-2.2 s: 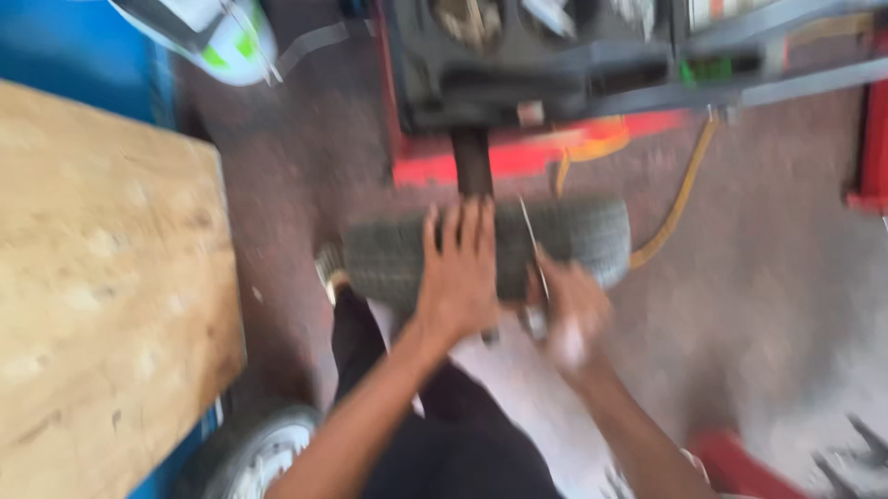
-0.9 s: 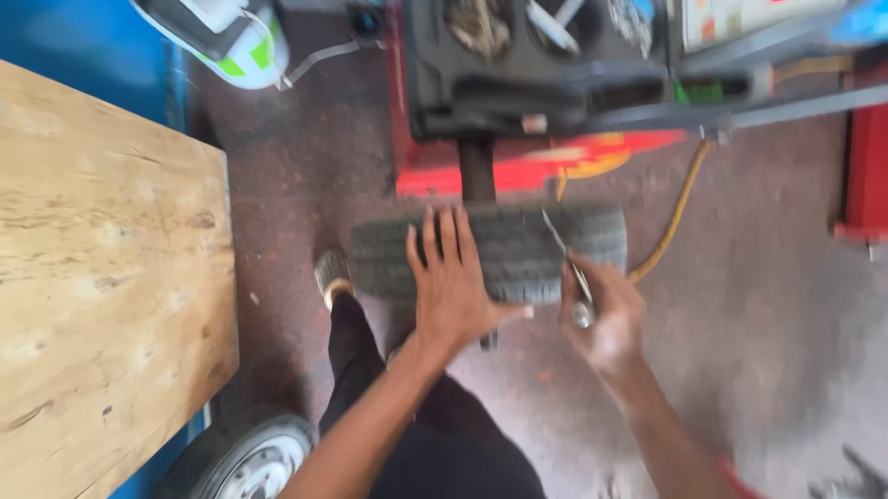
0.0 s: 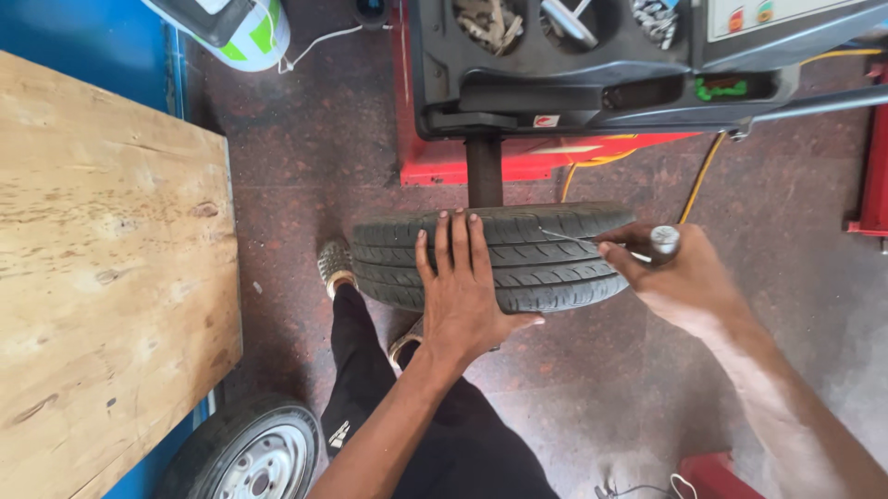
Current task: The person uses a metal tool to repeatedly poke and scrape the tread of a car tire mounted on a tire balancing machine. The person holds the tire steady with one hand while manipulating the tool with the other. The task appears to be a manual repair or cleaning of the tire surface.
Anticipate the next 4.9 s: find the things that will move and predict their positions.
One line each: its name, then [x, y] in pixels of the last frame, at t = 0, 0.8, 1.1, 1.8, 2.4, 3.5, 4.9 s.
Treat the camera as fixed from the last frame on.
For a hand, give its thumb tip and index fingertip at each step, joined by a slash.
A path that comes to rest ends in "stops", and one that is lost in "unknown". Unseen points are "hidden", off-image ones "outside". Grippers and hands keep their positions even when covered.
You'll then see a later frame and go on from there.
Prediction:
car tire on rusty steel rim: [493, 258] [510, 266] [509, 254] [515, 265] [524, 252] [498, 261] [512, 254]
metal T-handle pick tool: [624, 244] [543, 327] [607, 336] [623, 351] [597, 360] [673, 344] [541, 307]
left hand: [542, 322]/[469, 216] [489, 334]/[426, 219] [512, 324]/[477, 206] [523, 328]/[502, 203] [470, 314]/[448, 208] [525, 319]/[521, 224] [503, 315]/[460, 228]
right hand: [600, 251]/[593, 244] [545, 323]/[547, 294] [604, 320]/[614, 301] [614, 331]/[621, 321] [591, 361]/[602, 341] [684, 367]/[678, 343] [537, 311]/[551, 287]

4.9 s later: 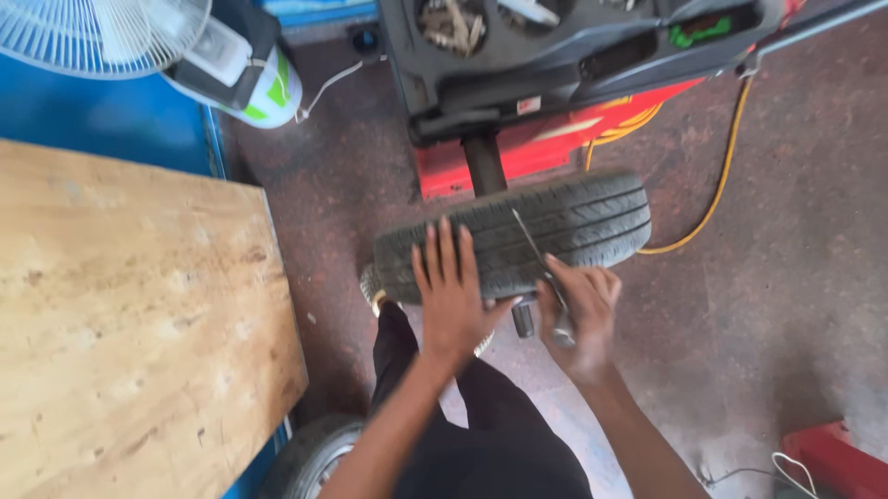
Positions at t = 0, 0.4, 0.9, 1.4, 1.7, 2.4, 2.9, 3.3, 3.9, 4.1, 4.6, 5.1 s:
car tire on rusty steel rim: [511, 240] [503, 242] [510, 212] [520, 206] [520, 206] [582, 238] [633, 244] [620, 252] [612, 253] [610, 252] [607, 265] [607, 265]
metal T-handle pick tool: [549, 284] [624, 302] [594, 229] [446, 88] [446, 109] [529, 113] stops
metal wheel weight pliers: hidden outside outside outside outside outside [499, 226] [509, 258] [506, 264] [503, 260] stops
left hand: [519, 299]/[460, 226] [490, 273]/[499, 229] [459, 209]/[464, 197] [370, 71]/[386, 85] outside outside [502, 240]/[495, 263] [507, 276]/[501, 280] [509, 278]/[501, 289] [506, 276]/[502, 286] [509, 274]/[493, 277] [507, 272]/[491, 275]
right hand: [547, 288]/[551, 263] [602, 281]/[631, 262] [571, 211]/[599, 194] [422, 79]/[443, 48] [421, 104]/[444, 72] [598, 265]/[618, 268] [664, 257]/[675, 266] [676, 264]/[677, 268] [667, 263]/[664, 272] [660, 264]/[658, 273] [590, 307]/[612, 322] [459, 261]/[449, 242]

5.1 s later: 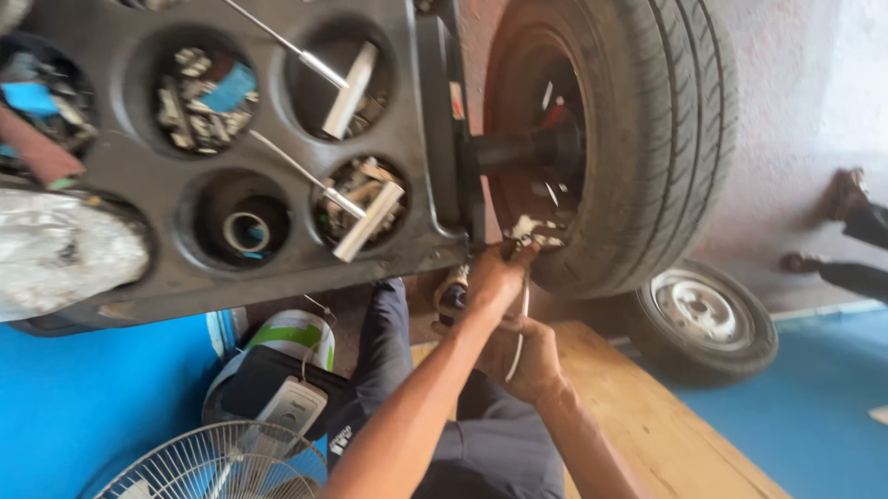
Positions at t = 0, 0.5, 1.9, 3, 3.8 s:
metal wheel weight pliers: [522, 270] [539, 262] [529, 270] [556, 309] [488, 459]
left hand: [535, 242]/[522, 245] [545, 253]/[538, 262] [534, 240]/[529, 250] [537, 317]/[517, 303] [434, 408]/[459, 369]
right hand: [505, 320]/[472, 308] [569, 296]/[557, 297] [505, 327]/[476, 317] [495, 366]/[491, 361] [481, 496]/[443, 458]

